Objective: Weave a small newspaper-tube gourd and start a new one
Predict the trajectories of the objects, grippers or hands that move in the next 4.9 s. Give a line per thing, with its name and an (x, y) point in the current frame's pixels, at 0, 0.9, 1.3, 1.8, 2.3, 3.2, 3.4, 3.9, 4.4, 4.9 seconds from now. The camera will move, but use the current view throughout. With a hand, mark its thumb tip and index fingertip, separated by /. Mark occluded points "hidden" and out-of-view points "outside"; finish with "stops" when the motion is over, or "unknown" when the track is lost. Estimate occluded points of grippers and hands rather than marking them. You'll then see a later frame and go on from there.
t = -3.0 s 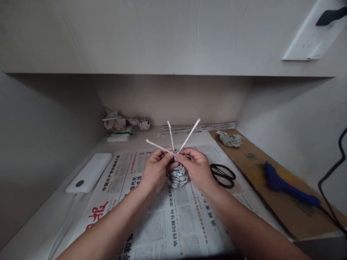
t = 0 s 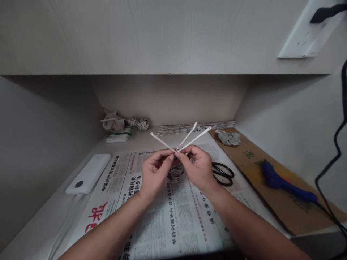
woven newspaper-tube gourd: (176, 170) (177, 172) (175, 171) (179, 183) (173, 187) (171, 179) (171, 179) (172, 180) (173, 177) (174, 177)
left hand: (174, 155)/(174, 153) (178, 157)/(177, 156) (176, 155)/(174, 154) (179, 158)/(176, 157) (181, 161)/(177, 155) (174, 151)/(175, 150) (173, 150)/(174, 150) (174, 151)/(176, 150) (173, 150)/(174, 153) (182, 156)/(179, 156)

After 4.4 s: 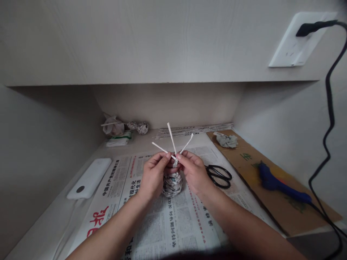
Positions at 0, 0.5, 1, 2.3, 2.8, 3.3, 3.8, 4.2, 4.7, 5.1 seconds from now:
left hand: (172, 154)/(173, 157) (180, 160)/(178, 160) (176, 158)/(175, 158) (174, 157)/(172, 158) (175, 158)/(173, 160) (175, 158)/(172, 160) (176, 161)/(175, 160) (176, 167)/(176, 164) (174, 159)/(170, 159) (173, 158)/(171, 157)
right hand: (178, 155)/(178, 158) (178, 155)/(179, 158) (176, 155)/(178, 156) (177, 158)/(174, 158) (179, 155)/(177, 154) (178, 157)/(177, 158) (177, 156)/(177, 157) (175, 162)/(176, 160) (175, 157)/(175, 157) (176, 158)/(174, 158)

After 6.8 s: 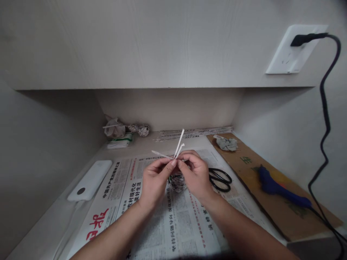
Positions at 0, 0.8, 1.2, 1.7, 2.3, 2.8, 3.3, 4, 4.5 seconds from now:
woven newspaper-tube gourd: (176, 179) (171, 183) (164, 181) (164, 176) (163, 183) (160, 182) (162, 175) (167, 178) (166, 178)
left hand: (175, 163)/(174, 161) (174, 161)/(172, 159) (168, 156)/(166, 156) (161, 152)/(161, 153) (169, 161)/(166, 158) (164, 155)/(161, 155) (164, 154)/(163, 153) (163, 155)/(164, 156) (162, 153)/(162, 156)
right hand: (178, 159)/(177, 160) (177, 156)/(177, 157) (169, 151)/(168, 153) (165, 148)/(166, 150) (167, 158)/(168, 153) (166, 153)/(166, 155) (166, 154)/(168, 155) (167, 154)/(168, 158) (164, 155)/(167, 152)

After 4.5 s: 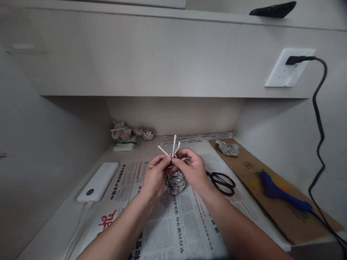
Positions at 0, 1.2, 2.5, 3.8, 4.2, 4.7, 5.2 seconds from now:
woven newspaper-tube gourd: (175, 180) (178, 180) (177, 173) (179, 172) (182, 173) (183, 174) (184, 177)
left hand: (172, 156)/(171, 159) (176, 159)/(175, 158) (180, 151)/(176, 150) (178, 153)/(176, 153) (179, 154)/(179, 156) (184, 157)/(181, 156) (185, 156)/(182, 159)
right hand: (174, 158)/(175, 155) (179, 154)/(178, 156) (182, 153)/(181, 152) (183, 155)/(179, 153) (188, 151)/(187, 139) (185, 152)/(187, 157) (205, 140)/(198, 150)

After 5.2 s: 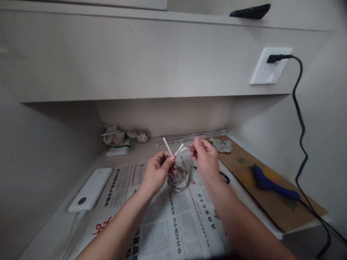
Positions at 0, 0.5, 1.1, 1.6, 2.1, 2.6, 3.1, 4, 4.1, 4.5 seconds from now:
woven newspaper-tube gourd: (178, 177) (178, 176) (179, 176) (159, 167) (158, 170) (169, 176) (174, 183) (177, 192) (177, 192) (179, 185)
blue hot glue gun: (271, 186) (271, 186) (271, 186) (271, 186) (267, 183) (269, 183) (224, 201) (211, 198) stops
left hand: (177, 157)/(175, 160) (177, 155)/(174, 157) (175, 156)/(173, 158) (160, 148)/(157, 149) (164, 150)/(160, 149) (172, 156)/(170, 156) (177, 163)/(175, 161) (175, 165)/(176, 161) (175, 165)/(175, 161) (174, 167)/(173, 161)
right hand: (196, 139)/(190, 149) (180, 148)/(181, 153) (185, 145)/(181, 147) (213, 161)/(215, 166) (275, 187)/(271, 175) (263, 185)/(263, 170) (222, 208)/(217, 194) (207, 202)/(204, 184) stops

